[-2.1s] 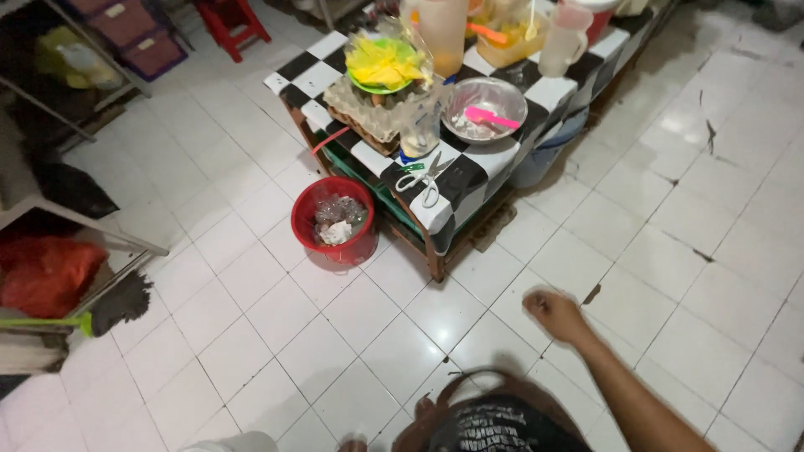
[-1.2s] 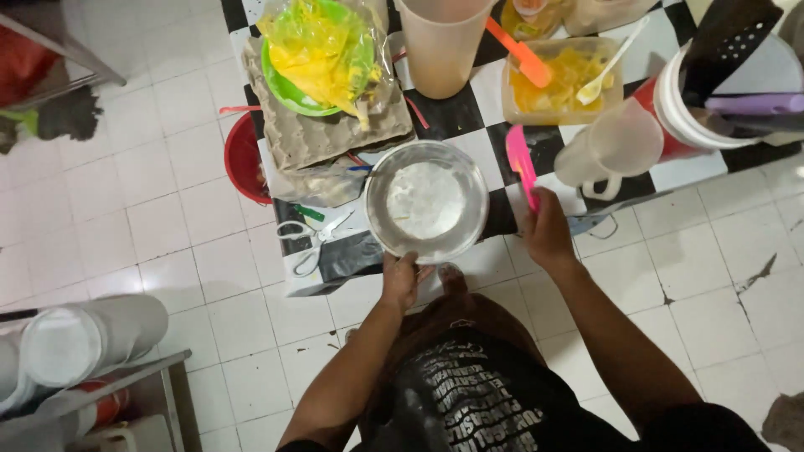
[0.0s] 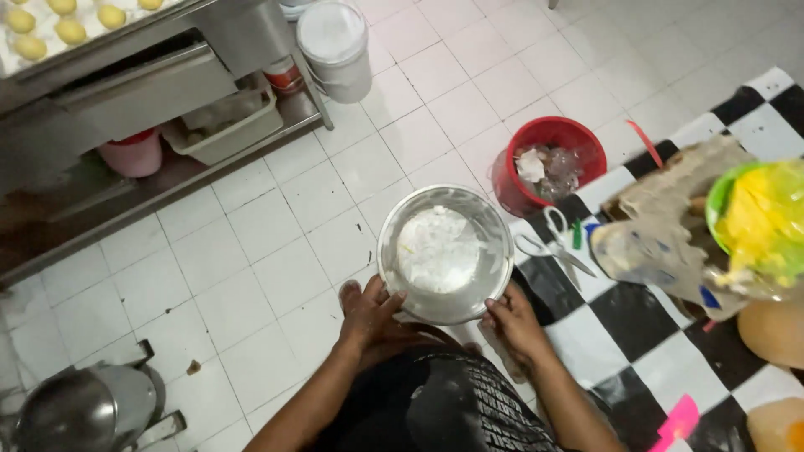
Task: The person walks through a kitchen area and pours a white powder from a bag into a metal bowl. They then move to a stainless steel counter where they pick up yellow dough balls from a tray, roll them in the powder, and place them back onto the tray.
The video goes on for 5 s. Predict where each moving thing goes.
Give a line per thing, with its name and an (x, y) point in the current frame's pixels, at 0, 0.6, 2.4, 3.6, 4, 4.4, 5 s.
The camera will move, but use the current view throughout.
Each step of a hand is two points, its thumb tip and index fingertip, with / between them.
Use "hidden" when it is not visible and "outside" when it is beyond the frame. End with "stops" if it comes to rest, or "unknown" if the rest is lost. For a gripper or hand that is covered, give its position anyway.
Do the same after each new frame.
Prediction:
round metal bowl: (445, 255) (360, 116) hidden outside outside outside outside
left hand: (404, 295)/(391, 272) (337, 156)/(335, 162) unknown
right hand: (486, 300)/(486, 285) (445, 196)/(451, 192) (659, 93)/(650, 103) outside outside outside outside

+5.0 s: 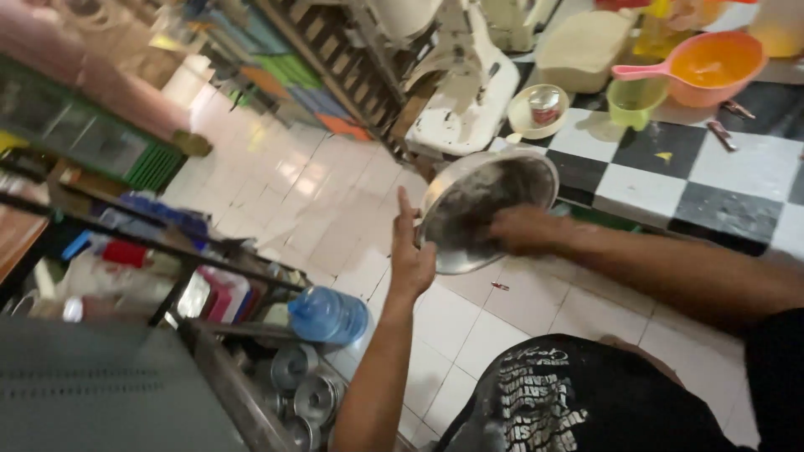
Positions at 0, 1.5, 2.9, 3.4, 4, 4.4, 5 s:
round metal bowl: (487, 211) (479, 206) (415, 235) (452, 227) (467, 222) (434, 237) (490, 427)
red and green plaid cloth: (475, 231) (447, 208) (482, 275) (434, 201) (489, 318) (538, 305) (706, 196)
left hand: (433, 241)/(409, 195) (453, 257)/(439, 219) (372, 240)/(351, 206) (406, 249)/(402, 211) (434, 226)/(445, 186) (423, 269)/(439, 252) (475, 418)/(472, 386)
right hand: (493, 237)/(471, 227) (442, 224)/(418, 207) (459, 240)/(457, 227) (445, 217)/(435, 215) (476, 279)/(464, 277) (540, 281)/(514, 270) (693, 345)/(682, 333)

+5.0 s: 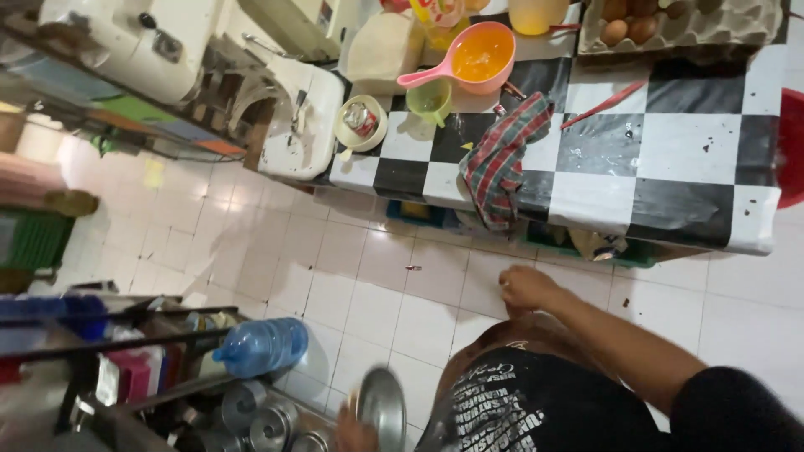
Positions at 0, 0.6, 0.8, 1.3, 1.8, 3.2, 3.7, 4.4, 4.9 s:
round metal bowl: (381, 411) (726, 347) outside outside (712, 185) (650, 139) stops
clear and blue flour bag: hidden hidden outside outside outside outside outside outside (634, 132)
left hand: (367, 406)/(358, 381) (513, 399)/(508, 378) (552, 397)/(547, 380) outside (744, 356)/(691, 326) (660, 355)/(643, 353) outside/(795, 379) outside (703, 188)/(659, 179)
right hand: (504, 295)/(499, 284) (775, 375)/(775, 379) outside outside (785, 213)/(772, 225) outside outside outside outside/(787, 30)

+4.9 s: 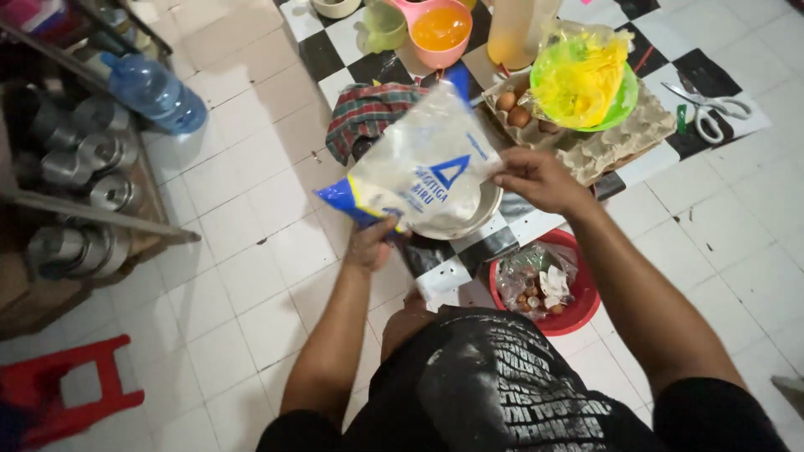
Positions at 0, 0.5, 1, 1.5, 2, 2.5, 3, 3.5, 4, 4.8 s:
round metal bowl: (455, 207) (455, 207) (455, 207) (455, 207) (455, 207) (455, 207) (438, 192) (534, 287) (783, 369) outside
clear and blue flour bag: (417, 163) (432, 179) (407, 156) (387, 198) (644, 201) (683, 62) (656, 36) (656, 36) (656, 36) hidden
left hand: (398, 222)/(392, 198) (402, 188)/(403, 164) (386, 163)/(379, 149) (371, 230)/(389, 228) (504, 282)/(508, 267) (398, 272)/(406, 274) (409, 222)/(391, 222) (497, 318)/(495, 302) (725, 370)/(723, 355) outside
right hand: (496, 179)/(492, 171) (547, 223)/(547, 215) (556, 230)/(555, 223) (524, 245)/(528, 225) (700, 182)/(696, 191) (726, 93)/(719, 96) (569, 447)/outside outside outside outside

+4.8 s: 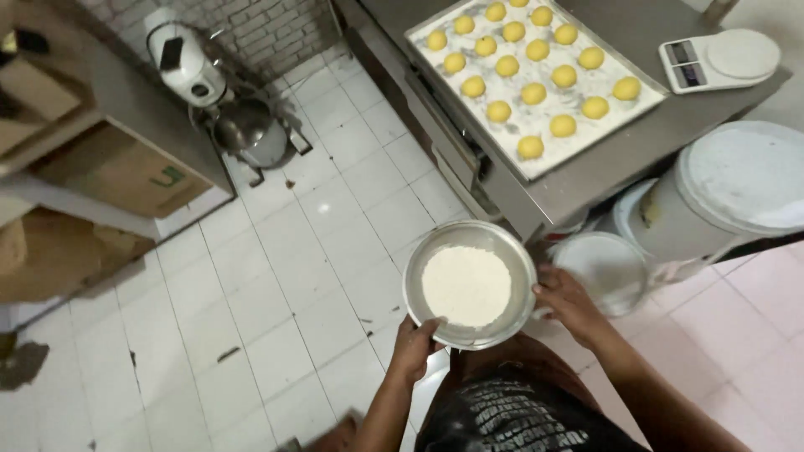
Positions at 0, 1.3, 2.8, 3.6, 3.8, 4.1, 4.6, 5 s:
round metal bowl: (469, 284) outside outside outside stops
left hand: (439, 319)/(432, 303) outside outside outside (372, 1)/outside (371, 4)/outside outside outside
right hand: (534, 287)/(539, 264) outside outside (412, 37)/(436, 23) (423, 50)/(439, 34) (423, 51)/(439, 37) (420, 54)/(439, 47) (424, 53)/(434, 47)

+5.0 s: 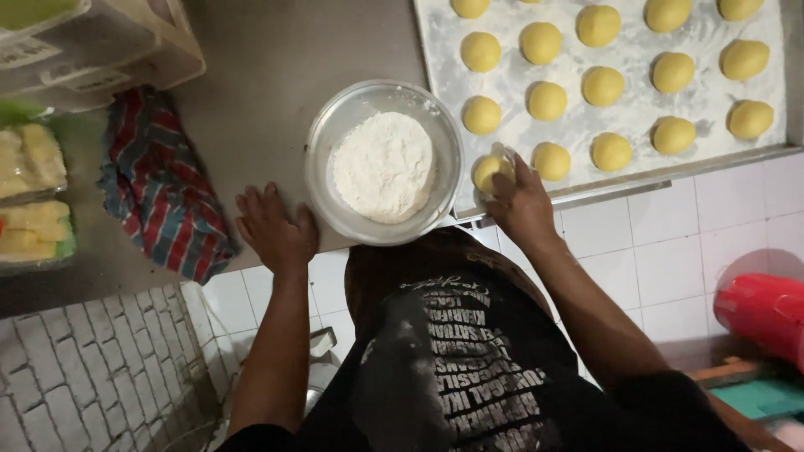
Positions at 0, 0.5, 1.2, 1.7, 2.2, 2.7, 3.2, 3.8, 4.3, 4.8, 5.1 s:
yellow dough ball: (491, 175) (484, 162) (385, 145) (387, 149) (358, 144) (380, 140) (386, 159) (372, 158) (372, 157) (394, 158) (394, 143)
left hand: (304, 206)/(271, 185) (298, 207)/(270, 189) (275, 213)/(246, 195) (422, 200)/(358, 145) (335, 159)/(343, 115) (357, 188)/(363, 111) (376, 176)/(378, 134) (356, 161)/(347, 163) (373, 169)/(354, 151) (390, 165)/(378, 128) (387, 156)/(364, 124)
right hand: (488, 199)/(494, 182) (506, 150)/(486, 153) (382, 134)/(392, 132) (427, 191)/(404, 156) (409, 170)/(375, 147) (420, 167)/(390, 148) (398, 185)/(410, 108) (384, 182)/(383, 150) (397, 173)/(387, 131) (413, 187)/(406, 121) (410, 166)/(413, 127)

